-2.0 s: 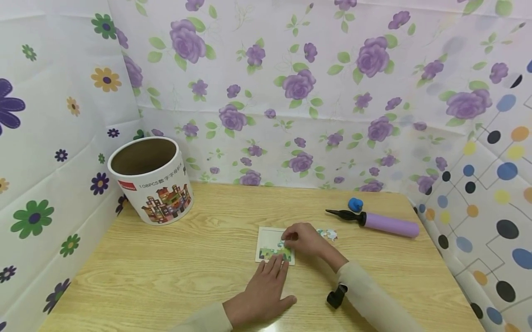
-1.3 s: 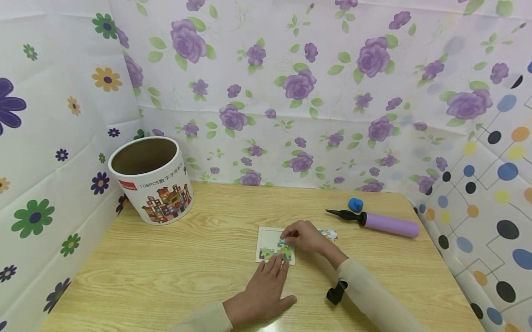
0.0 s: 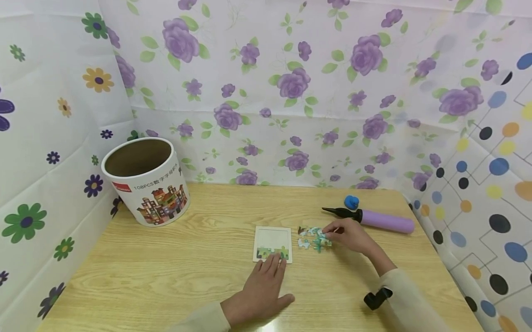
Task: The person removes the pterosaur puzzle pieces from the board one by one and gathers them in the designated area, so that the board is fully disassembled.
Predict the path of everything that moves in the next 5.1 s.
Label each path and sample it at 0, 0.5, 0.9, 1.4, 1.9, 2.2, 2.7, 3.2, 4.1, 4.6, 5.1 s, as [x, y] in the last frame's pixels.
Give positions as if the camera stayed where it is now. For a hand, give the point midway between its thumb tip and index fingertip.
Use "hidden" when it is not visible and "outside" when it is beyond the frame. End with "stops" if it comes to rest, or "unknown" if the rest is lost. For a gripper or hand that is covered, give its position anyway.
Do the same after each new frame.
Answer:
green puzzle piece with dark corner: [262, 253] [262, 253] [262, 253] [262, 253] [262, 253] [262, 253] [262, 253] [262, 253] [262, 252] [265, 248] [285, 242]
right hand: [320, 232] [326, 237] [325, 238] [322, 235] [300, 230] [284, 233] [265, 237] [258, 241] [258, 245] [262, 238] [280, 232]

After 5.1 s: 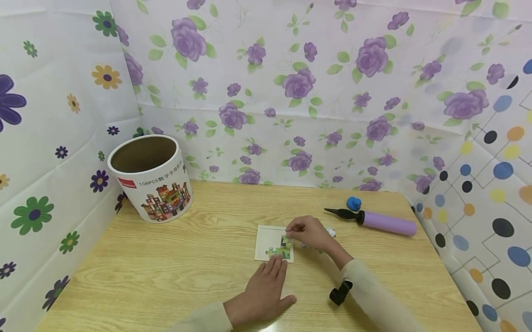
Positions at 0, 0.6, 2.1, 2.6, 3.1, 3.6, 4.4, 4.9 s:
green puzzle piece with dark corner: [287, 242] [302, 251] [307, 260] stops
right hand: [283, 231] [298, 240] [299, 244] [285, 242] [271, 240] [267, 245] [267, 246] [275, 238]

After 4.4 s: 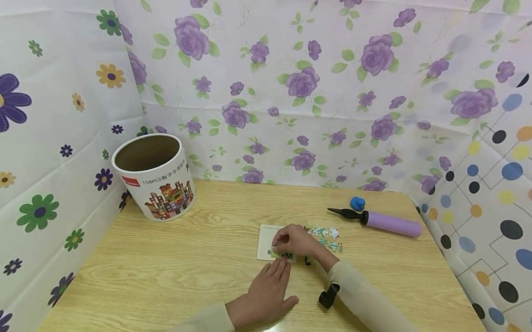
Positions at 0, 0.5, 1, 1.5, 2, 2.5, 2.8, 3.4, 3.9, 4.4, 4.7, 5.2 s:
green puzzle edge piece: [277, 253] [283, 247] [301, 246] [320, 251] [326, 260] stops
right hand: [270, 246] [277, 237] [293, 237] [311, 242] [319, 250] [317, 253] [316, 253] [306, 243] [288, 240] [283, 243] [282, 246] [285, 240]

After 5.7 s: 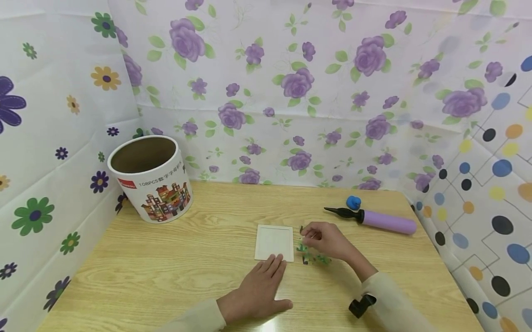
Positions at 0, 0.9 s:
yellow-green puzzle corner piece: [303, 248] [335, 256]
right hand: [298, 236] [329, 245]

